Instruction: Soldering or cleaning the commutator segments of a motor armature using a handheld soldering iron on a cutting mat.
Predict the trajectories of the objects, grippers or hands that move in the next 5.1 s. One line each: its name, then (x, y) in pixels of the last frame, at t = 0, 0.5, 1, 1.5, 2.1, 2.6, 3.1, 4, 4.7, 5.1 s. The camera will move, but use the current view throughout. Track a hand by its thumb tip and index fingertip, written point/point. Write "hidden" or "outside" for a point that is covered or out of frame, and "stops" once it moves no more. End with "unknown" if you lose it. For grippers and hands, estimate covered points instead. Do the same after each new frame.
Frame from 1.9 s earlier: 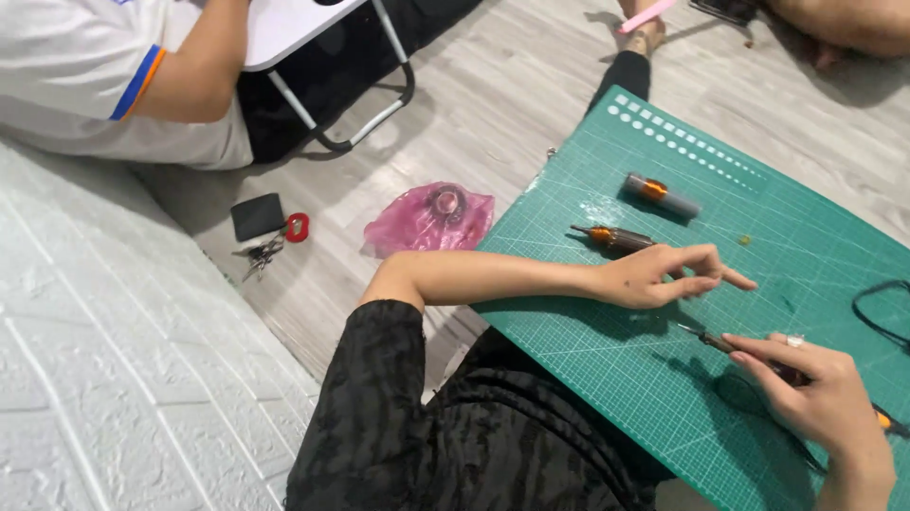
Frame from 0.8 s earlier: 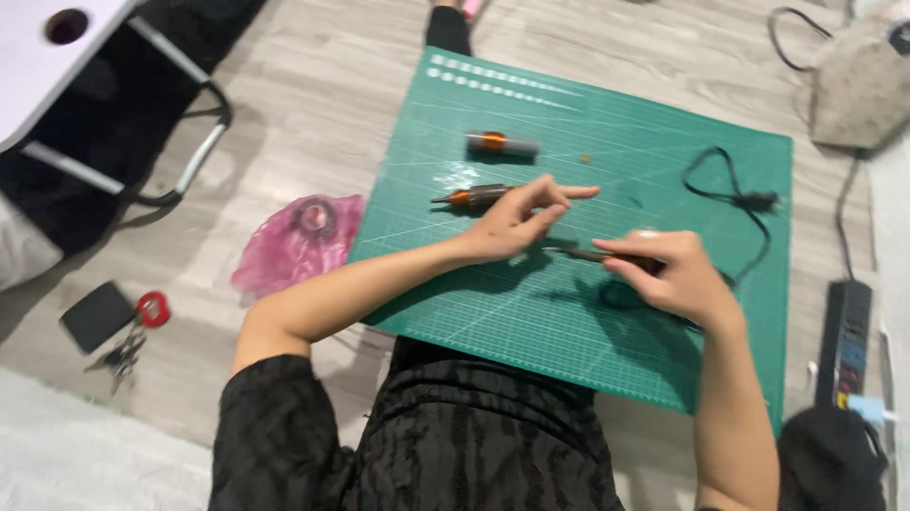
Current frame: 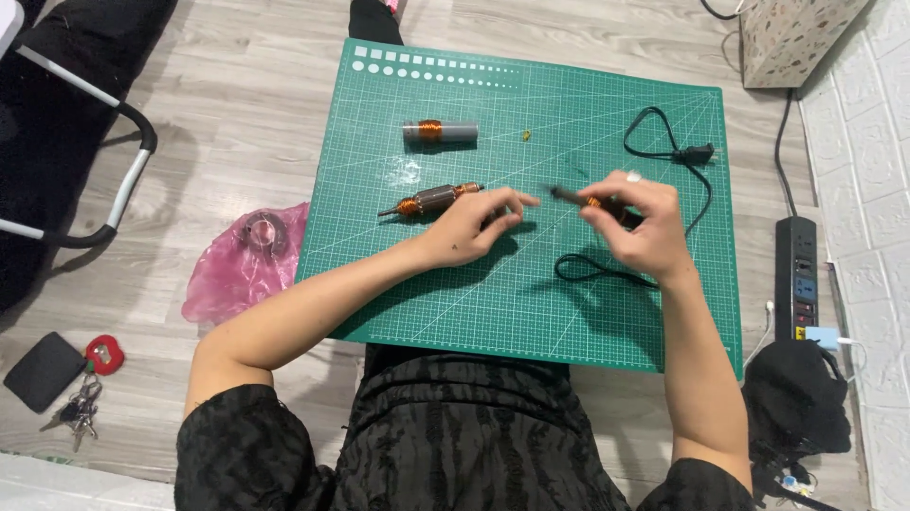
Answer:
black and orange soldering iron: (623, 214) (614, 201) (596, 229) (608, 233) (621, 217) (614, 216) (595, 240) (606, 237) (602, 240) (625, 210)
left hand: (520, 214)/(519, 219) (509, 203)/(511, 212) (499, 184)/(504, 192) (513, 210)/(517, 211) (517, 237)/(517, 239) (509, 218)/(507, 217) (488, 191)/(514, 184) (512, 214)/(517, 192) (506, 203)/(517, 178) (512, 216)/(512, 229)
right hand: (580, 201)/(579, 191) (577, 195)/(576, 192) (563, 236)/(564, 221) (566, 233)/(568, 220) (578, 208)/(580, 202) (574, 217)/(566, 210) (562, 242)/(552, 228) (573, 244)/(563, 233) (574, 236)/(565, 226) (594, 185)/(588, 177)

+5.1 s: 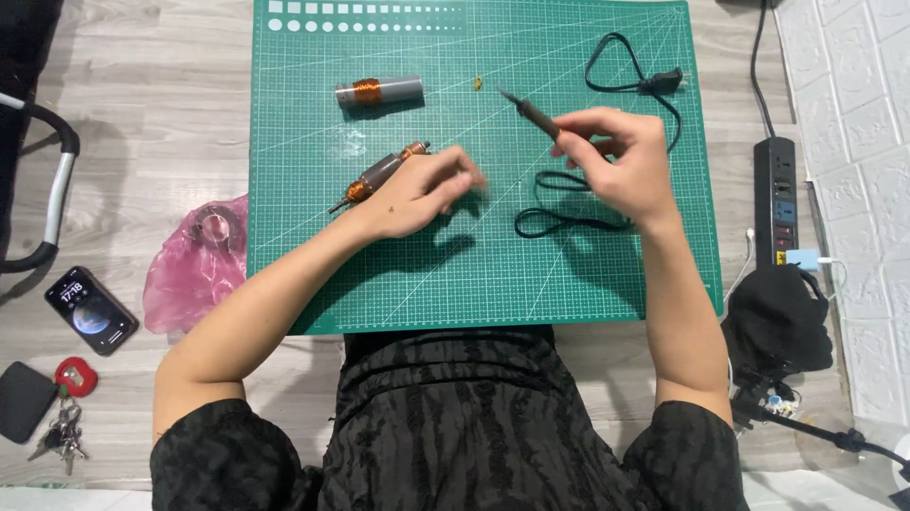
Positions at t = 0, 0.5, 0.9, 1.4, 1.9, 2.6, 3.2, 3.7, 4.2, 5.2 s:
black and orange soldering iron: (594, 158) (605, 165) (632, 160) (613, 172) stops
motor armature with copper windings: (382, 172) hidden hidden hidden hidden hidden hidden (391, 162) (317, 83) (428, 143)
left hand: (471, 177)/(475, 191) (418, 120)/(455, 129) (414, 123)/(406, 118) (450, 156)/(452, 144) (438, 145)/(448, 130) (437, 148)/(437, 131) (429, 169)/(452, 143) (404, 178)/(400, 152) (334, 86)/(317, 58) (439, 138)/(449, 118)
right hand: (560, 132)/(552, 123) (568, 149)/(561, 134) (609, 136)/(611, 125) (509, 176)/(517, 119) (564, 135)/(540, 130) (608, 113)/(614, 95) (518, 164)/(502, 150) (556, 149)/(542, 155) (584, 145)/(559, 138) (525, 175)/(501, 125)

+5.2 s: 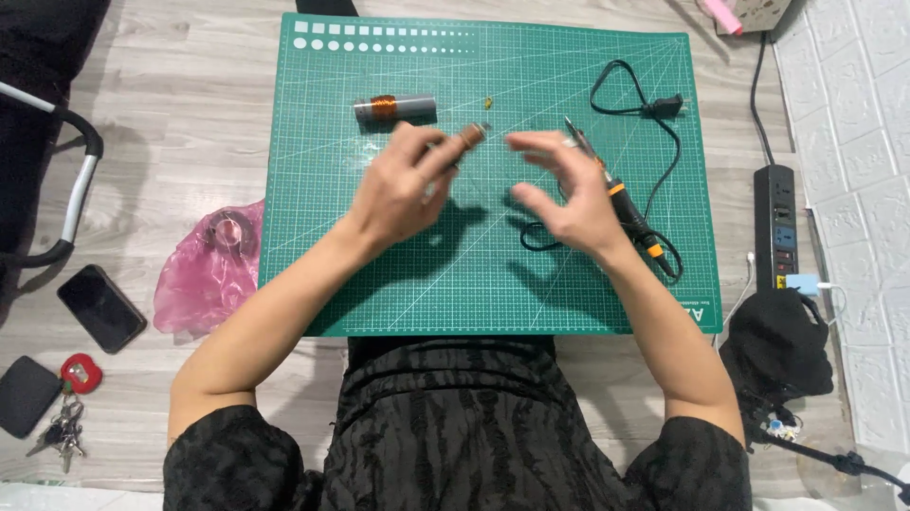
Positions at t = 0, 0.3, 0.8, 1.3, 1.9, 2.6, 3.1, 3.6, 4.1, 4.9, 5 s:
motor armature with copper windings: (441, 160) (457, 180) (440, 153) (444, 175) (459, 213) (467, 230) (444, 172) (462, 231) (451, 184) (443, 169) (449, 179)
left hand: (449, 155)/(459, 137) (470, 186)/(489, 163) (453, 161)/(460, 127) (457, 175)/(467, 144) (476, 227)/(486, 199) (474, 245)/(493, 206) (462, 181)/(465, 157) (470, 243)/(489, 198) (462, 186)/(469, 160) stops
right hand: (531, 192)/(509, 144) (494, 207)/(487, 194) (506, 191)/(477, 180) (515, 182)/(485, 174) (499, 191)/(499, 186) (506, 183)/(507, 181) (497, 193)/(494, 193) (496, 193)/(498, 196) (509, 184)/(492, 185) stops

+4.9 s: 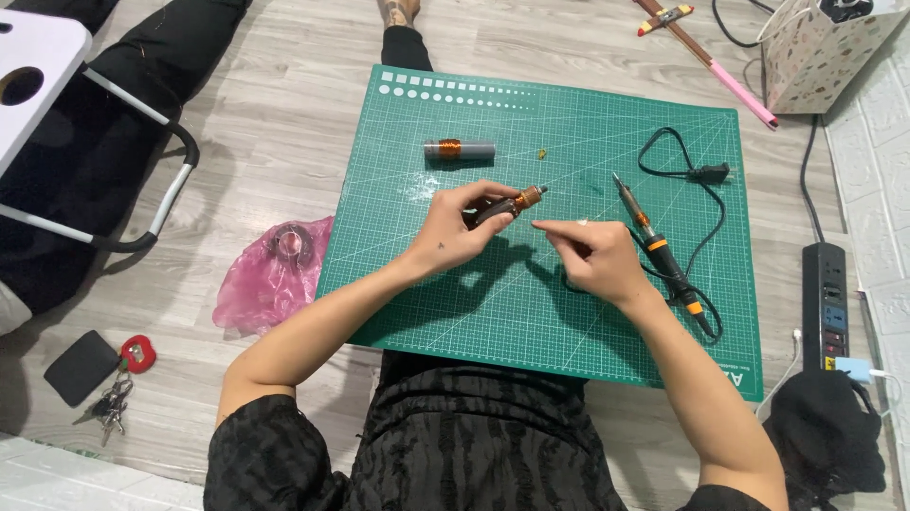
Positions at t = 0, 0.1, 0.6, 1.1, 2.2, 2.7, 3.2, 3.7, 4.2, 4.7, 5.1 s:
motor armature with copper windings: (496, 212) (501, 220) (501, 243) (509, 270) (495, 211) (502, 260) (504, 252) (498, 217) (503, 262) (498, 239) (502, 273)
left hand: (510, 218)/(517, 198) (511, 223)/(521, 201) (520, 263)/(534, 238) (517, 274)/(541, 213) (511, 227)/(523, 204) (511, 276)/(539, 241) (515, 250)/(532, 226) (512, 226)/(521, 203) (518, 279)/(534, 252) (508, 235)/(523, 207) (508, 285)/(531, 235)
right hand: (551, 230)/(538, 231) (555, 232)/(541, 233) (546, 237)/(543, 235) (551, 230)/(548, 233) (536, 244)/(525, 238) (535, 247)/(549, 249) (560, 229)/(548, 228) (543, 242)/(538, 243) (535, 251)/(561, 258) (553, 235)/(541, 237) (543, 230)/(542, 234)

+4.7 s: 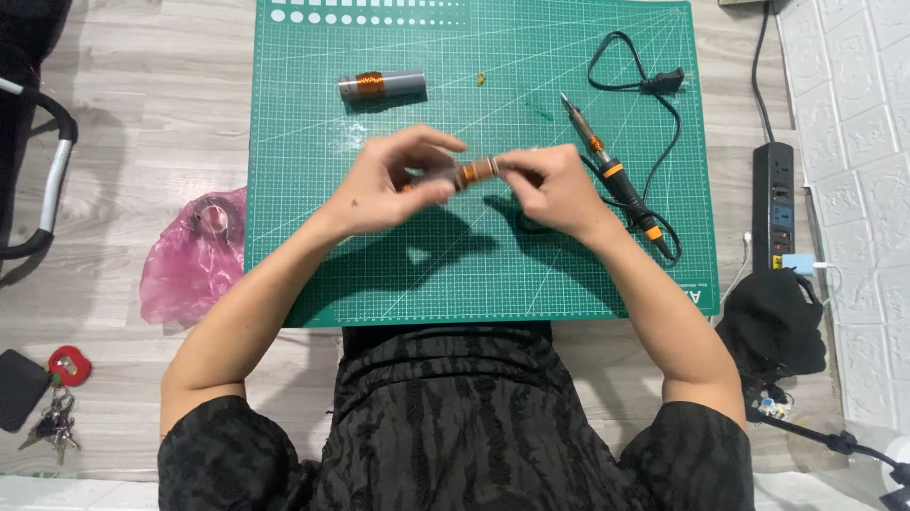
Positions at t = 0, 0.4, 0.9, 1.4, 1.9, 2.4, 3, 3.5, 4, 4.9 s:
black and orange soldering iron: (611, 170) (611, 170) (611, 170) (611, 170) (611, 170) (611, 170) (611, 170) (611, 170) (577, 193) (567, 190)
motor armature with copper windings: (438, 182) (448, 220) (447, 217) (433, 191) (409, 164) (398, 117) (448, 204) (443, 171) (442, 181) (449, 192)
left hand: (449, 176)/(462, 140) (456, 232)/(476, 172) (459, 240)/(475, 216) (443, 209)/(458, 189) (431, 174)/(447, 160) (415, 120)/(418, 90) (466, 226)/(480, 182) (451, 170)/(458, 148) (459, 203)/(466, 183) (460, 211)/(468, 190)
right hand: (502, 168)/(488, 173) (489, 164)/(489, 169) (500, 150)/(500, 149) (515, 138)/(512, 138) (519, 136)/(516, 136) (495, 158)/(482, 160) (495, 159)/(491, 158) (499, 176)/(481, 174) (483, 184)/(489, 182) (479, 192)/(490, 191)

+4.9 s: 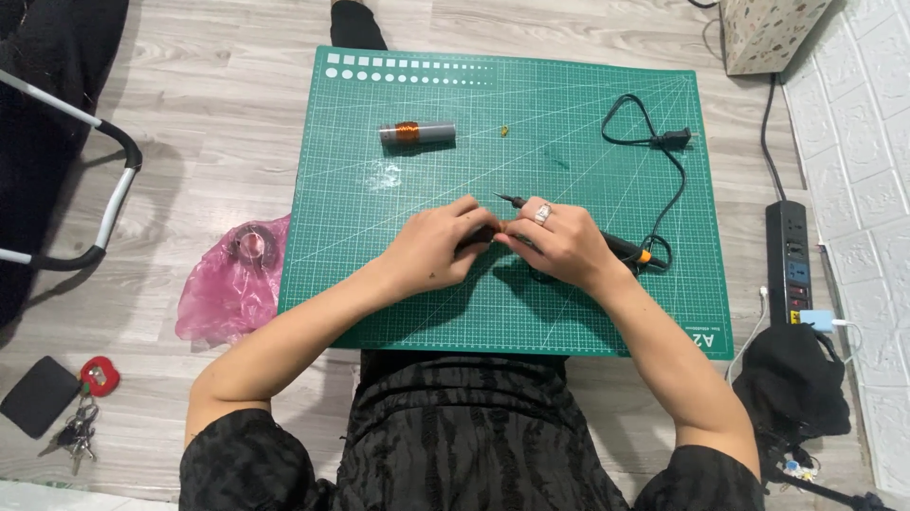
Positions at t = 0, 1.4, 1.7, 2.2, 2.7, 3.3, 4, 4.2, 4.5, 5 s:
black and orange soldering iron: (583, 233) (561, 206) (563, 211) (584, 199) (579, 205) (585, 199) (588, 200) (581, 204) (573, 215) (578, 192)
motor armature with copper windings: (473, 234) (449, 196) (444, 196) (420, 173) (380, 147) (390, 151) (345, 125) (339, 124) (357, 135) (333, 124)
left hand: (483, 251)/(491, 233) (463, 184)/(472, 173) (444, 168)/(462, 170) (436, 162)/(443, 154) (390, 128)/(394, 118) (401, 135)/(402, 122) (350, 108)/(353, 98) (345, 108)/(347, 96) (358, 116)/(359, 103) (328, 106)/(333, 94)
right hand: (501, 234)/(511, 234) (524, 202)/(523, 196) (522, 203)/(522, 198) (549, 198)/(539, 185) (547, 206)/(532, 183) (557, 189)/(549, 185) (553, 193)/(543, 179) (548, 193)/(540, 171) (539, 203)/(533, 186) (554, 185)/(545, 171)

